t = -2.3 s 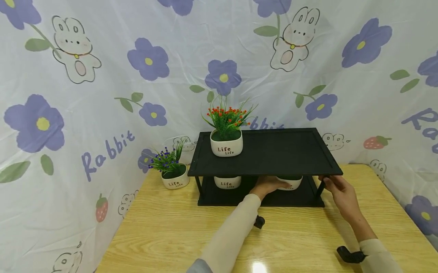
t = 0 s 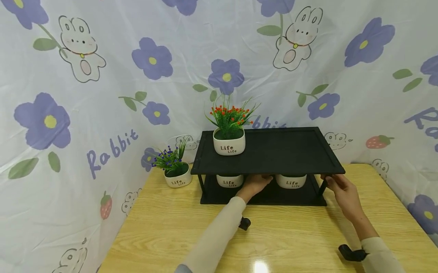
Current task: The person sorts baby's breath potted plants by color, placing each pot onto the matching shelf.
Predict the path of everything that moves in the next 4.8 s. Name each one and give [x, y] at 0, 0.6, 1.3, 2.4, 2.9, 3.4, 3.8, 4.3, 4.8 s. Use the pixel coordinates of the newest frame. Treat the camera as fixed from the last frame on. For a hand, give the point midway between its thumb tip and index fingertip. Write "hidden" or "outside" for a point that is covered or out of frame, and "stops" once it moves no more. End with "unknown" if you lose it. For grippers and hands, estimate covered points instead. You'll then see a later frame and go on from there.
left hand: [265, 174] [250, 172] [233, 179] [176, 175] [163, 174] [164, 171] [167, 173] stops

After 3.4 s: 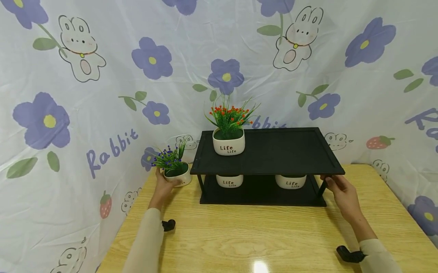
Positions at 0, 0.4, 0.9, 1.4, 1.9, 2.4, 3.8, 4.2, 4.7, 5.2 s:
white pot with purple flowers: [177, 171] [176, 173] [176, 173] [176, 174] [174, 177] [174, 183] [201, 199] [222, 203] [245, 207] [254, 208]
left hand: [164, 171] [167, 173] [168, 172] [167, 173] [165, 175] [167, 181] [196, 200] [216, 201] [240, 204] [248, 204]

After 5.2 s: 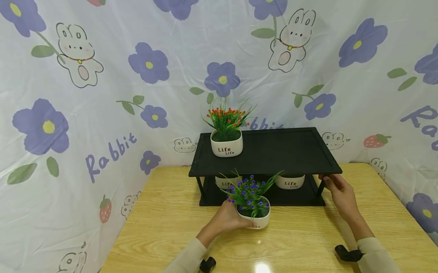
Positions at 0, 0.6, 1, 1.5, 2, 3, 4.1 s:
white pot with purple flowers: [253, 209] [255, 201] [258, 194] [259, 187] [261, 183] stops
left hand: [247, 205] [248, 198] [251, 191] [251, 182] [252, 175] [251, 172] unknown

